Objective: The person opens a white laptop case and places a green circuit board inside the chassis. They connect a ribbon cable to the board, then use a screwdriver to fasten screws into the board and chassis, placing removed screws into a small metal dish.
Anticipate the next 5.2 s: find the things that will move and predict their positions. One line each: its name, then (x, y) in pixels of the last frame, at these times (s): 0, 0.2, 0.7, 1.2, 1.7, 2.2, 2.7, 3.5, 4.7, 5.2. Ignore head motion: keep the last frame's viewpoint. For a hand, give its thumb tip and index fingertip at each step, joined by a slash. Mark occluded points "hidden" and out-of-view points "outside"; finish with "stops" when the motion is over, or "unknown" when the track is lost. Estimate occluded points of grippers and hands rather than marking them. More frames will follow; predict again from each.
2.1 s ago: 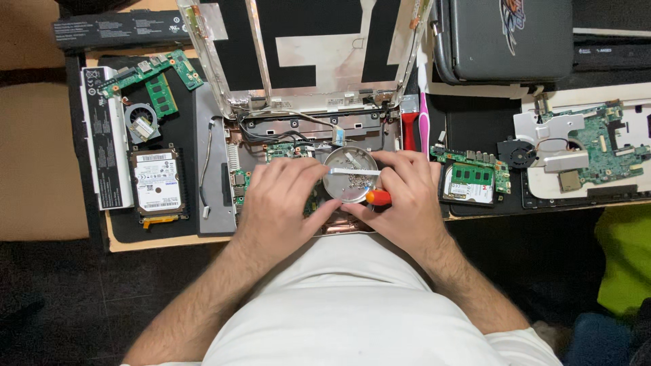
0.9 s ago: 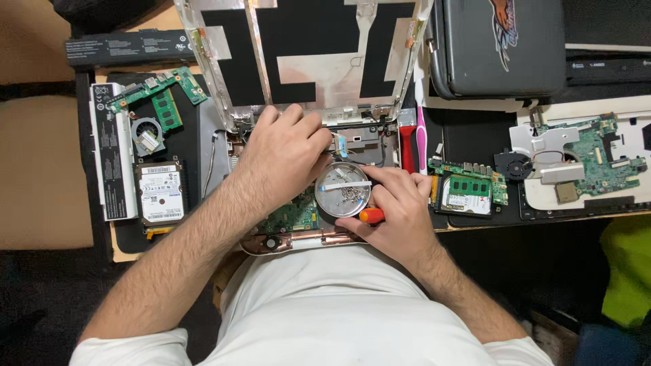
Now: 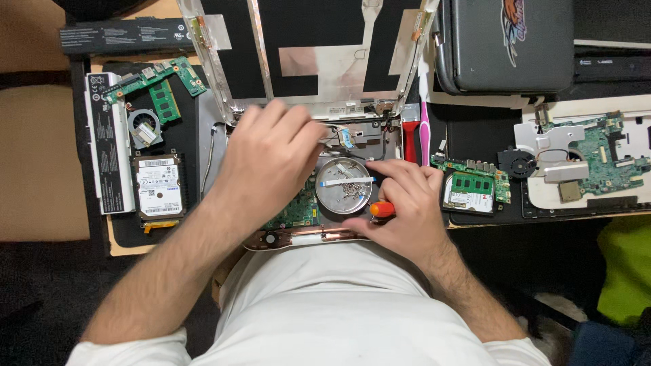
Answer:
round metal screw dish: (344, 185) (344, 186) (320, 218) (184, 192) (160, 181) (160, 181) (160, 181) (160, 181) (158, 184) (168, 192)
red and orange screwdriver: (381, 209) (372, 208) (369, 242) (361, 237) (374, 193) (378, 185) (384, 198) (336, 218) (342, 216) (325, 222)
black laptop cable: (373, 160) (373, 160) (373, 160) (373, 160) (354, 160) (344, 163) (351, 189) (280, 194) stops
left hand: (315, 146)/(318, 136) (317, 198)/(315, 187) (316, 248)/(300, 236) (203, 213)/(181, 218) (191, 202)/(160, 201) (305, 185)/(294, 163) (288, 185)/(276, 170) (270, 211)/(246, 184) (200, 194)/(134, 172) (202, 197)/(138, 180)
right hand: (338, 216)/(385, 208) (342, 210)/(375, 205) (327, 236)/(368, 238) (329, 214)/(358, 236) (357, 171)/(378, 189) (360, 161)/(379, 185) (356, 179)/(385, 196) (303, 218)/(339, 212) (325, 225)/(331, 216) (304, 234)/(308, 221)

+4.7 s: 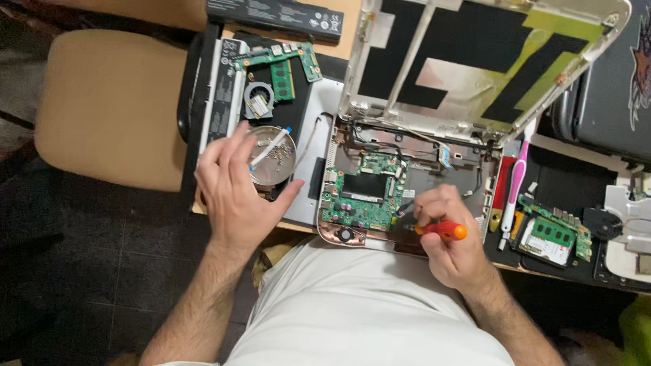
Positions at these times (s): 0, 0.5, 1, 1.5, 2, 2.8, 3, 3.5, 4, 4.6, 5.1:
round metal screw dish: (267, 156) (275, 165) (364, 196) (415, 229) (440, 217) (439, 223) (427, 216) (415, 206) (453, 198) stops
red and orange screwdriver: (442, 231) (429, 233) (453, 212) (466, 187) (495, 210) (492, 206) (490, 207) (458, 213) (474, 235) (478, 241) (517, 231)
black laptop cable: (436, 197) (436, 197) (424, 200) (440, 180) (481, 193) (478, 185) (473, 190) (468, 199) (515, 185) stops
left hand: (300, 175)/(254, 139) (304, 178)/(258, 147) (387, 219)/(355, 175) (423, 261)/(418, 208) (434, 245)/(449, 196) (437, 253)/(451, 203) (426, 246)/(438, 196) (415, 237)/(422, 185) (449, 228)/(467, 180) (444, 236)/(458, 179) (438, 252)/(439, 221)
right hand: (430, 236)/(423, 228) (411, 239)/(402, 227) (435, 208)/(449, 210) (439, 187)/(459, 198) (475, 211)/(483, 209) (468, 203)/(474, 187) (464, 205)/(475, 195) (465, 206)/(453, 199) (463, 236)/(486, 241) (459, 235)/(480, 243) (477, 216)/(512, 233)

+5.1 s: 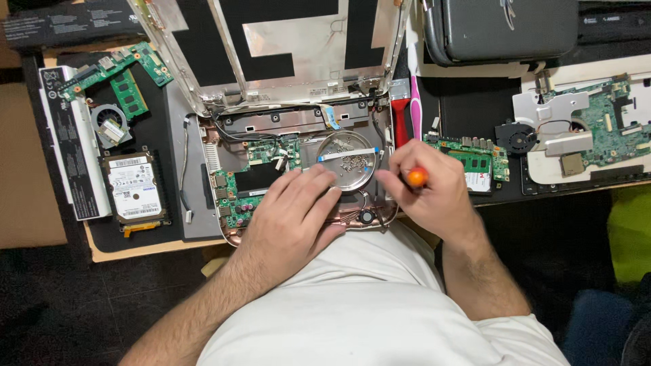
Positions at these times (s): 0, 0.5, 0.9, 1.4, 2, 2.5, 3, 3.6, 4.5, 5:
red and orange screwdriver: (416, 178) (370, 173) (365, 172) (424, 146) (417, 134) (458, 120) (367, 167) (501, 107) (404, 160) (380, 157)
long white ribbon cable with blue ends: (348, 154) (338, 156) (342, 158) (378, 140) (407, 123) (429, 110) (434, 118) stops
short white ribbon cable: (342, 145) (342, 145) (342, 145) (342, 145) (342, 145) (342, 145) (351, 154) (448, 99) (457, 95) (457, 95)
right hand: (377, 174)/(410, 182) (362, 151)/(371, 160) (373, 158)/(371, 162) (396, 149)/(404, 157) (394, 135)/(403, 141) (445, 122)/(457, 127) (366, 164)/(364, 156) (473, 104)/(470, 108) (384, 164)/(383, 156) (334, 193)/(368, 129)

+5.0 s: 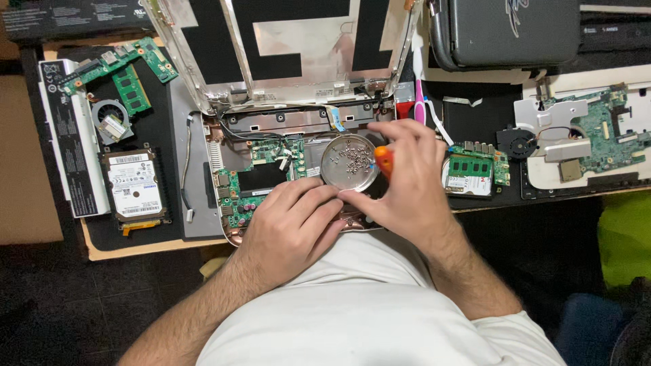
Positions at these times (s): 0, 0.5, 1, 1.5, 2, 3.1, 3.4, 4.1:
red and orange screwdriver: (384, 160) (371, 161) (373, 164) (416, 163) (394, 161) (403, 169) (401, 168) (413, 167)
left hand: (344, 218)/(339, 202) (337, 215)/(329, 209) (338, 216)/(331, 206) (341, 214)/(337, 196) (341, 214)/(337, 193) (339, 214)/(338, 192) (339, 214)/(338, 192) (342, 197)/(338, 179)
right hand: (338, 195)/(374, 132) (337, 190)/(373, 163) (339, 197)/(372, 166) (401, 162)/(400, 156) (370, 164)/(398, 149) (379, 165)/(411, 155) (378, 164)/(406, 156) (389, 166)/(420, 152)

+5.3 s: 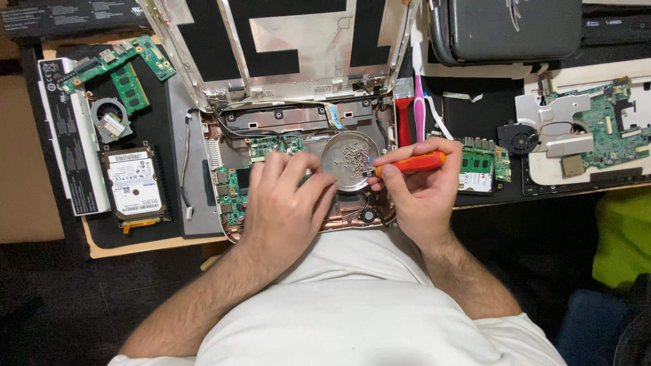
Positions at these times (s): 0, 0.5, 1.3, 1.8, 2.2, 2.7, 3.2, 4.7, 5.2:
red and orange screwdriver: (412, 164) (404, 174) (393, 169) (393, 170) (396, 180) (395, 182) (392, 189) (254, 223) (229, 232)
left hand: (332, 184)/(330, 185) (338, 196)/(326, 190) (333, 201)/(322, 201) (330, 197)/(318, 191) (339, 196)/(336, 185) (338, 192)/(332, 192) (333, 198)/(325, 184) (245, 250)/(232, 228) (248, 248)/(232, 226)
right hand: (386, 164)/(421, 149) (378, 177)/(409, 160) (368, 165)/(399, 156) (367, 167)/(396, 159) (370, 183)/(403, 166) (369, 186)/(400, 169) (360, 192)/(393, 179) (242, 228)/(242, 218) (221, 244)/(226, 236)

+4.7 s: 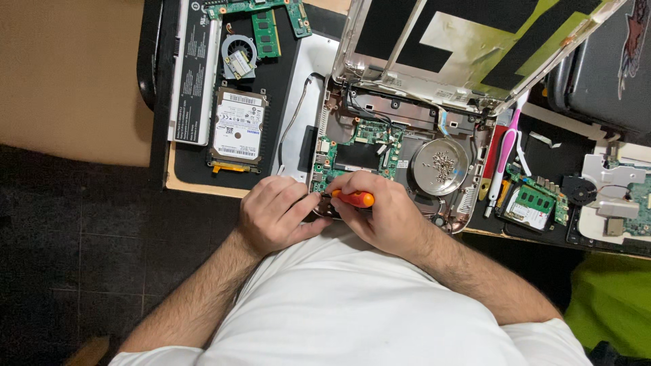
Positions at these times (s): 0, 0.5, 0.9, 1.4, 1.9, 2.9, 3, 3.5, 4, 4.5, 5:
red and orange screwdriver: (353, 198) (344, 198) (335, 199) (328, 205) (331, 201) (339, 195) (340, 193) (341, 195) (343, 197) (339, 191) (334, 198)
right hand: (336, 200)/(346, 190) (323, 209)/(321, 203) (331, 208)/(316, 203) (336, 210)/(317, 213) (332, 205)/(325, 199) (331, 207)/(332, 196) (330, 203)/(331, 190) (333, 197)/(338, 192) (331, 202)/(339, 197) (334, 193)/(332, 185) (328, 200)/(328, 194)

